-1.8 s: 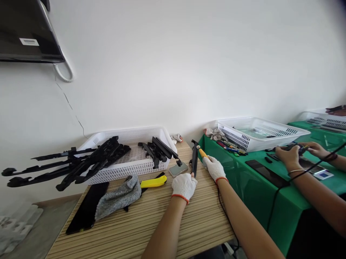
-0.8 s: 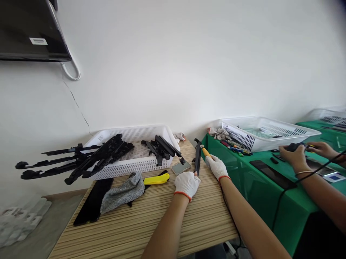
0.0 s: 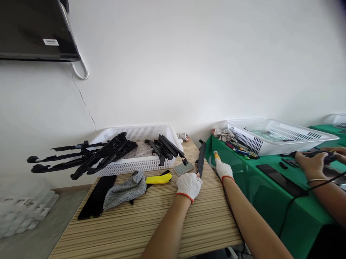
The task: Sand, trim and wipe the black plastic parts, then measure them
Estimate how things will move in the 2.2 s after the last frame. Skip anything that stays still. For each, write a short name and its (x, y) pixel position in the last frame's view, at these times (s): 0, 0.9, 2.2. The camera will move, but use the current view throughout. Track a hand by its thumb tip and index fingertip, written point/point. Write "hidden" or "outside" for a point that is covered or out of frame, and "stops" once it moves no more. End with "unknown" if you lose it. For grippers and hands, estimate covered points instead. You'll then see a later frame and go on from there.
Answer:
long black plastic trim part: (201, 159) (200, 159) (201, 168)
yellow corded rotary tool: hidden (215, 172) (242, 181)
left hand: (197, 175)/(193, 180) (196, 173)/(193, 178) (189, 174)/(185, 192)

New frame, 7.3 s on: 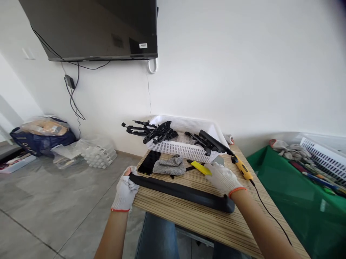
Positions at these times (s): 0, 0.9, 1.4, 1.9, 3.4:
grey wiping cloth: (169, 166) (166, 168) (172, 197) (174, 196) (197, 201)
left hand: (134, 169)/(132, 172) (136, 167)/(136, 173) (137, 167)/(137, 172) (139, 167)/(138, 173) (142, 167)/(140, 177)
right hand: (208, 174)/(204, 167) (176, 161)/(175, 162) (192, 210)/(183, 200) (188, 201)/(182, 197) (217, 206)/(204, 199)

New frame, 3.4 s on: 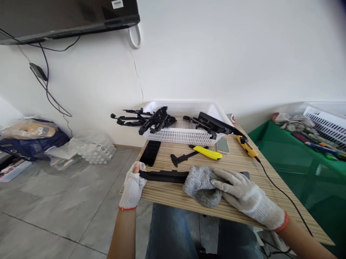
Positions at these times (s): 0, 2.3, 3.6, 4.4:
grey wiping cloth: (203, 186) hidden (243, 188) (262, 198)
left hand: (142, 161)/(141, 171) (141, 161)/(139, 163) unknown

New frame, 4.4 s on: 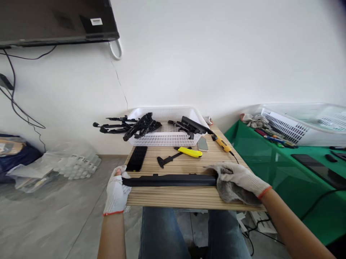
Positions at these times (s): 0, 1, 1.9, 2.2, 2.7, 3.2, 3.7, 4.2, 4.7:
grey wiping cloth: (234, 186) (235, 190) (225, 196) (213, 191) (168, 189) (146, 185) (189, 190) (223, 189) (220, 181)
right hand: (220, 175)/(212, 170) (219, 180)/(217, 179) (212, 184)/(210, 172) (194, 183)/(194, 174) (149, 181)/(148, 173) (124, 182)/(131, 175) (169, 184)/(167, 171) (204, 180)/(206, 170) (211, 168)/(210, 169)

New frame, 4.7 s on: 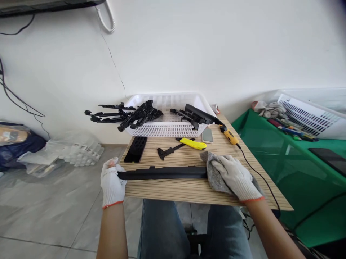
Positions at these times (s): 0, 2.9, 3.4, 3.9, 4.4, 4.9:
long black plastic trim part: (176, 173) hidden (171, 171) (172, 173) (170, 170) (166, 172)
grey wiping cloth: (224, 175) (138, 181) (205, 177) (208, 173) (199, 172) (190, 172)
right hand: (215, 161)/(214, 162) (139, 186)/(136, 168) (199, 175)/(193, 165) (211, 165)/(220, 142) (190, 177)/(182, 171) (175, 170)/(173, 165)

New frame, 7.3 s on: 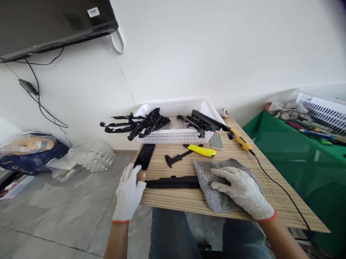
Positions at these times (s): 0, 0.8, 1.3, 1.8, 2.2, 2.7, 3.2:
long black plastic trim part: (192, 182) (192, 183) (193, 184) (199, 183) (201, 182) (203, 180) (204, 178)
grey wiping cloth: (224, 185) (182, 184) (155, 182) (169, 187) (167, 186) (166, 180) (166, 175)
left hand: (141, 174)/(140, 166) (139, 187)/(138, 177) (133, 192)/(134, 179) (135, 188)/(137, 178) (144, 175)/(146, 180) (146, 185)/(151, 184) (144, 183)/(149, 181)
right hand: (212, 180)/(212, 172) (168, 181)/(168, 178) (141, 182)/(143, 183) (157, 187)/(154, 182) (167, 191)/(162, 185) unknown

